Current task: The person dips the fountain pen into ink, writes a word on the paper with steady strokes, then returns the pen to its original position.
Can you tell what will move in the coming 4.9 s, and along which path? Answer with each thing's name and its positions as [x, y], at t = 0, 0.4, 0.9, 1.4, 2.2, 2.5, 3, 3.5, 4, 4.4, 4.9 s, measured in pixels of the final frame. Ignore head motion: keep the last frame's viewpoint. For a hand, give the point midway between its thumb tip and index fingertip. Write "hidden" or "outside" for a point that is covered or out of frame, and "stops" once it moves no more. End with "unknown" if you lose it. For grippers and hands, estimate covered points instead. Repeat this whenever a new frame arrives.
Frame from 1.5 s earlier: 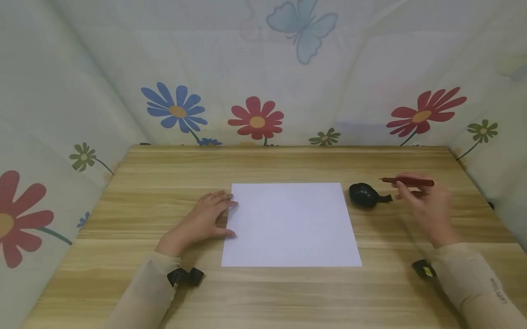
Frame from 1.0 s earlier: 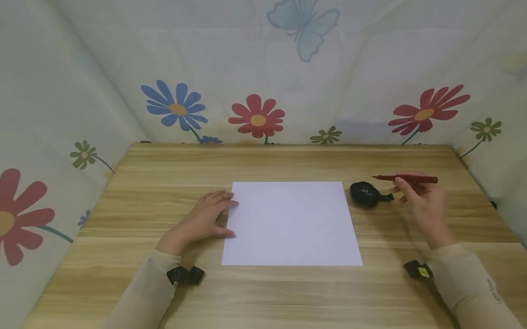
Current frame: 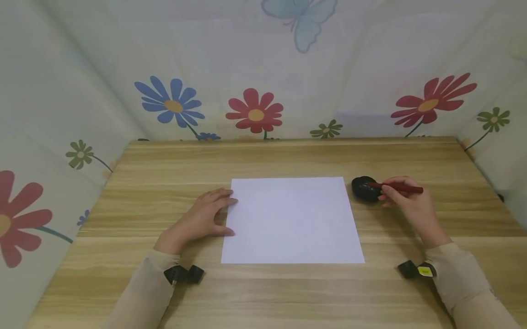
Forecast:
dark red fountain pen: [395, 186] [392, 188] [391, 190] [390, 190] [391, 190] [392, 190] [392, 190] [397, 185] [396, 180] [395, 180] [387, 180]
right hand: [374, 186] [373, 187] [370, 190] [370, 190] [371, 189] [371, 189] [372, 189] [377, 182] [376, 177] [371, 173] [360, 167]

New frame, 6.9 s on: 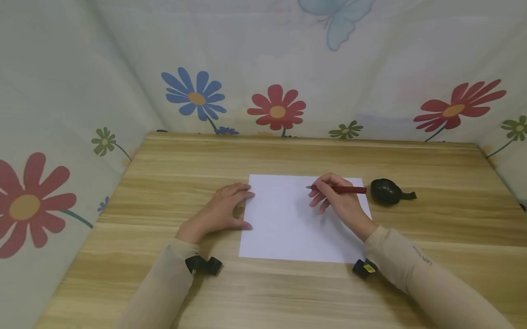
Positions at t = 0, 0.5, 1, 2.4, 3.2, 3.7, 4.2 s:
dark red fountain pen: [338, 189] [335, 192] [330, 195] [324, 196] stops
right hand: [307, 185] [308, 190] [302, 194] [299, 197] stops

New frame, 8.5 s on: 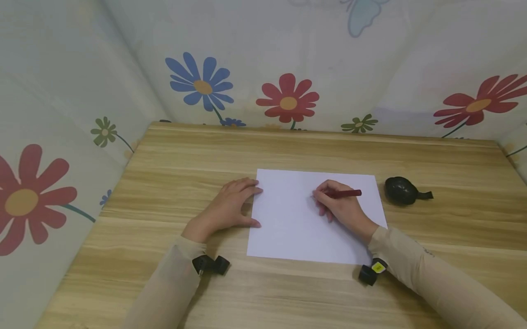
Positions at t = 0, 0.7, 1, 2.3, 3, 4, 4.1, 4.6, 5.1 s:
dark red fountain pen: [338, 194] [335, 197] [335, 197] [370, 181] [439, 189] [432, 191] stops
right hand: [307, 194] [307, 196] [308, 196] [338, 175] [400, 179] [401, 190] stops

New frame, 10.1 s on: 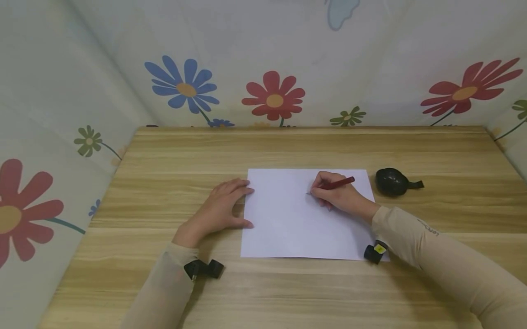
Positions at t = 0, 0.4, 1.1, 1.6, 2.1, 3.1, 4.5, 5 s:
dark red fountain pen: [332, 186] [333, 185] [334, 185] [336, 184] [339, 183] [343, 183] [349, 179] [350, 180]
right hand: [306, 191] [307, 191] [309, 190] [310, 190] [313, 189] [318, 189] [321, 183] [320, 182]

